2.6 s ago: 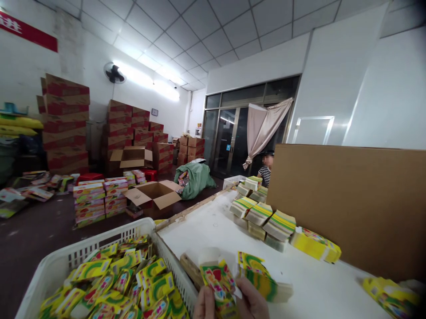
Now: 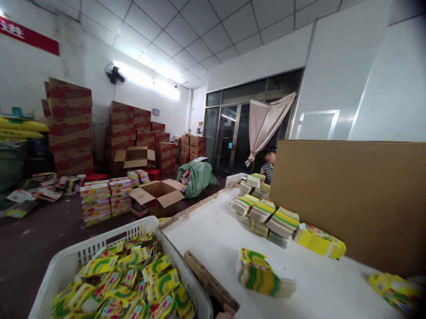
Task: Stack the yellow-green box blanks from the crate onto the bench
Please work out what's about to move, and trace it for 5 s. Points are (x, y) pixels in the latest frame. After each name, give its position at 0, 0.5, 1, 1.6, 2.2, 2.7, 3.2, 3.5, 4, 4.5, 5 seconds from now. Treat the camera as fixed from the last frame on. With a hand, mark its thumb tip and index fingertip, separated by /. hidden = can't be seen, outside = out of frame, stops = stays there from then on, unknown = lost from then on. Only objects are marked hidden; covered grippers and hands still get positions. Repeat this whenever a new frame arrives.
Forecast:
yellow-green box blank: hidden hidden outside (162, 318) stops
yellow-green box blank: hidden hidden (256, 259) (258, 259) (258, 257) (262, 253) (242, 271) (241, 281) (237, 277) (248, 287) (242, 289)

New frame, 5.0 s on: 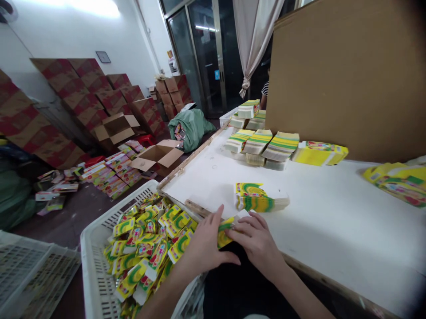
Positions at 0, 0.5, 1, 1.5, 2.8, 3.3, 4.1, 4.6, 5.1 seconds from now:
yellow-green box blank: (228, 230) (235, 246) (225, 243) (228, 239) (175, 236) stops
yellow-green box blank: hidden hidden hidden (250, 189) (252, 186) (222, 219) (212, 221) (226, 221) (228, 223)
left hand: (233, 255)/(223, 210) (245, 260)/(237, 223) (233, 254)/(235, 230) (228, 257)/(227, 232) (218, 245)/(217, 232) unknown
right hand: (240, 236)/(225, 233) (232, 234)/(228, 217) (234, 251)/(222, 227) (242, 249)/(227, 241) (268, 197)/(263, 185) (237, 235)/(237, 221) (223, 248)/(224, 223) (230, 237)/(230, 221) (241, 232)/(235, 228)

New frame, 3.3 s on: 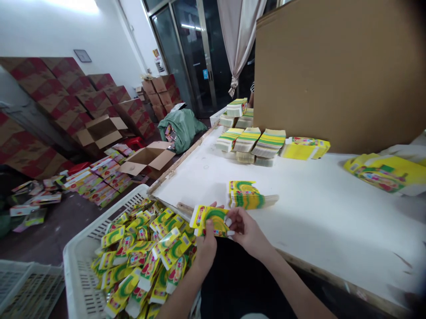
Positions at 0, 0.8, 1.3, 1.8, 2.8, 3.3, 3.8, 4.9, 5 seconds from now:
yellow-green box blank: (212, 221) (202, 223) (216, 222) (218, 224) (225, 241) (225, 236) (224, 237) hidden hidden
yellow-green box blank: hidden hidden hidden hidden hidden hidden (241, 187) (225, 207) (225, 209)
right hand: (228, 235)/(228, 220) (214, 250)/(215, 224) (221, 238)/(221, 222) (233, 231)/(226, 228) (230, 224)/(221, 214) (237, 240)/(223, 222) (237, 245)/(221, 241) (244, 215)/(242, 201) (238, 223)/(240, 212)

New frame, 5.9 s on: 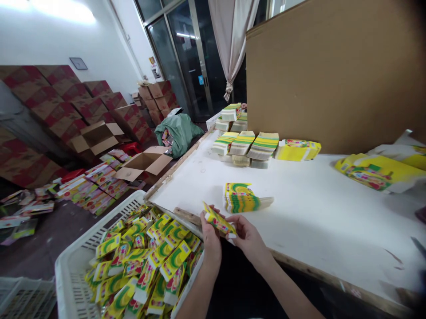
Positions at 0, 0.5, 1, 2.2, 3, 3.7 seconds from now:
yellow-green box blank: (219, 222) (229, 223) (239, 242) (225, 235) (226, 236) hidden
left hand: (208, 217)/(217, 214) (233, 244)/(221, 205) (246, 256)/(240, 226) (229, 248)/(224, 224) (226, 250)/(225, 224) (215, 247)/(214, 231)
right hand: (226, 236)/(226, 223) (242, 229)/(229, 230) (236, 229)/(232, 211) (243, 244)/(224, 238) (235, 245)/(223, 228) (257, 197)/(248, 187)

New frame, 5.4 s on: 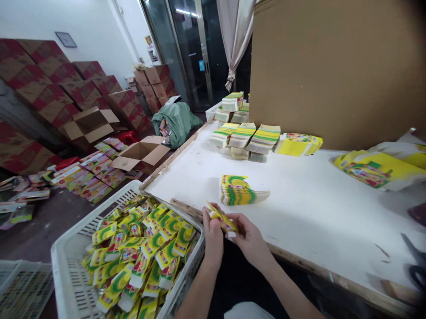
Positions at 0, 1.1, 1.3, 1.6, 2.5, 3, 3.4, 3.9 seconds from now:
yellow-green box blank: (222, 220) (240, 233) (233, 223) (233, 222) (203, 235) (186, 242) stops
yellow-green box blank: hidden hidden hidden (235, 181) (237, 183) (218, 207) (215, 213) (217, 223)
right hand: (229, 236)/(225, 219) (245, 215)/(232, 205) (237, 232)/(232, 206) (244, 229)/(234, 207) (253, 191)/(245, 181) (238, 223)/(236, 214) (233, 237)/(229, 216) (224, 240)/(221, 221)

